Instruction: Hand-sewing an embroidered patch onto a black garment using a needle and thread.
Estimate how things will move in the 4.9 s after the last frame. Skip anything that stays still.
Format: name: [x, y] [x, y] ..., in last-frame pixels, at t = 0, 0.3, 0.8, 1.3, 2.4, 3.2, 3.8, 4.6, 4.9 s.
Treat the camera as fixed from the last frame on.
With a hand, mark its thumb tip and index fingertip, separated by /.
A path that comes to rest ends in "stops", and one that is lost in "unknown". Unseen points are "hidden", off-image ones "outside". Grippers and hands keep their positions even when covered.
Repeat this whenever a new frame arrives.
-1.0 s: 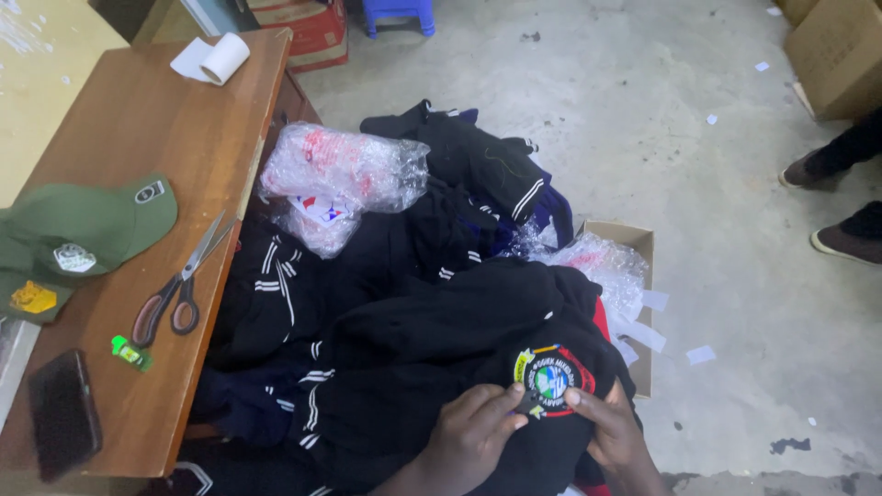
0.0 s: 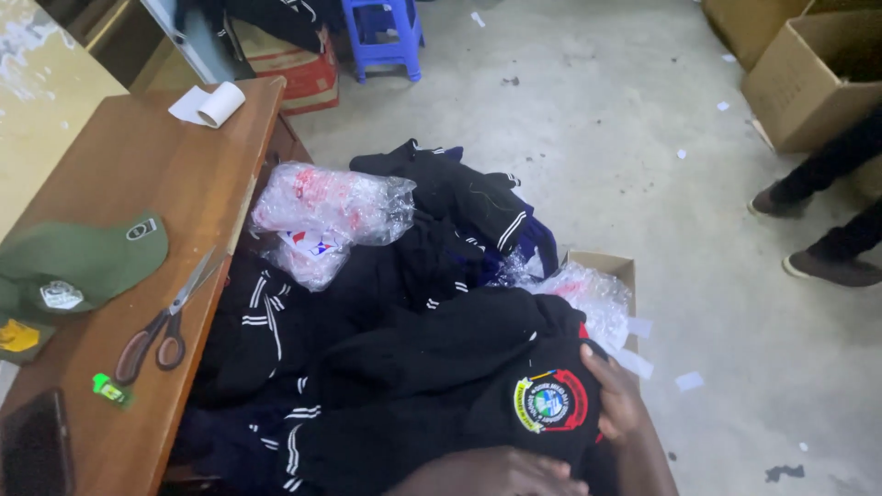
black sweater with embroidered patch: [469, 386] [448, 374] [457, 376] [450, 373] [451, 377] stops
left hand: outside [489, 369]/[495, 334] [533, 425]/[558, 408] [499, 413]/[503, 365] [497, 402]/[520, 389] [493, 398]/[520, 384] [493, 404]/[514, 388] [498, 398]/[512, 387] [499, 395]/[513, 385]
right hand: [581, 346]/[559, 338] [575, 351]/[557, 343] [579, 343]/[556, 341] [552, 388]/[544, 357] [543, 395]/[538, 363] [541, 394]/[534, 365] stops

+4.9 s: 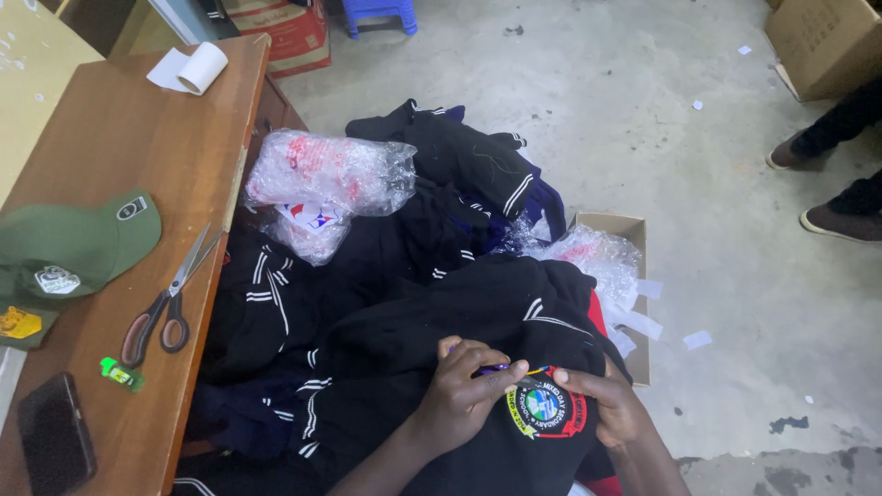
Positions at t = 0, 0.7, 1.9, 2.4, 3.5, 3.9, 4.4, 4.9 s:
left hand: [510, 375]/[525, 366] [513, 378]/[527, 370] [505, 377]/[530, 368] [504, 382]/[527, 366] [514, 394]/[528, 370] [524, 393]/[529, 369] [522, 392]/[532, 370] [532, 385]/[537, 374]

